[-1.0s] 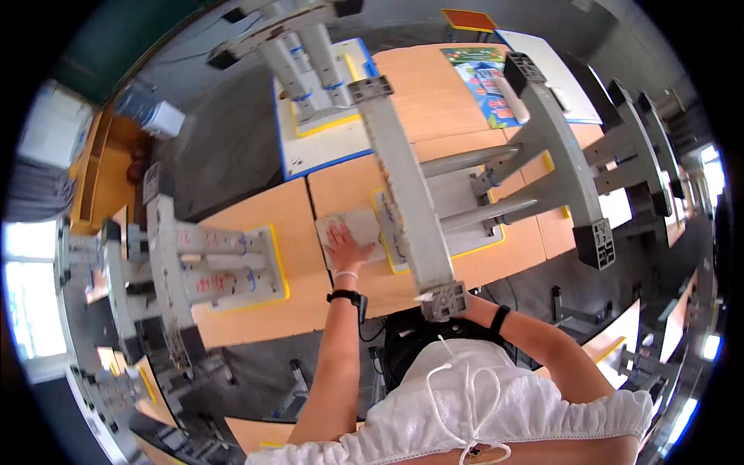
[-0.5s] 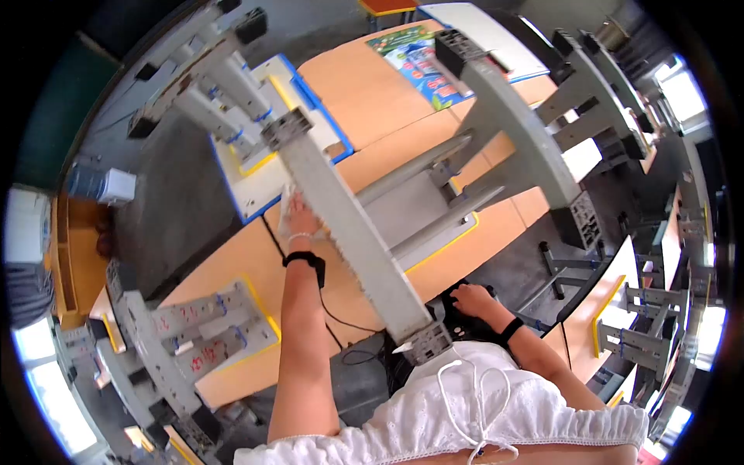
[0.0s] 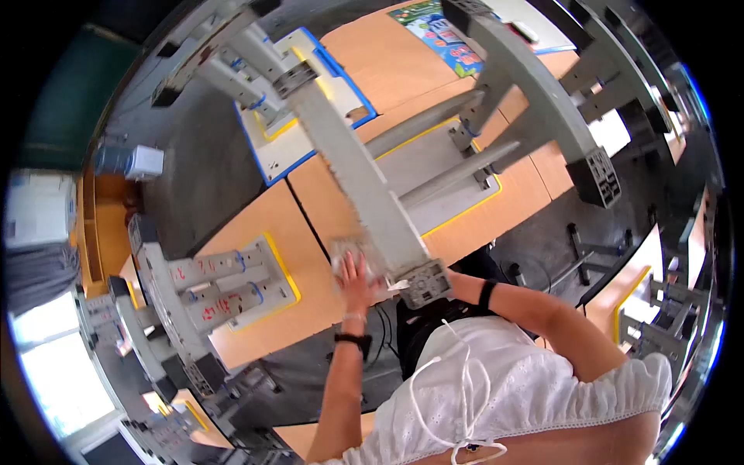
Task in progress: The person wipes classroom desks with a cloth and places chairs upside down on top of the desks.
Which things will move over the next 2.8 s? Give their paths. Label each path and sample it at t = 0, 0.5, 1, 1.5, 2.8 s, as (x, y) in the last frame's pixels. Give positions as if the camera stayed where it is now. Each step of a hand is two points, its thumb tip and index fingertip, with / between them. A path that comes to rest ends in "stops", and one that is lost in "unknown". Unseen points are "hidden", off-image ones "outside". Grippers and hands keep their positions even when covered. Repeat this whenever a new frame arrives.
white cleaning cloth: (355, 263) (408, 278) (474, 246) (537, 205) (597, 156)
left hand: (380, 280)/(360, 257) (415, 302)/(410, 271) (473, 274)/(484, 242) (536, 241)/(539, 206) (597, 174)/(609, 160)
right hand: (426, 296)/(414, 285) (429, 291)/(411, 277) (493, 269)/(487, 247) (541, 223)/(539, 199) (622, 93)/(619, 90)

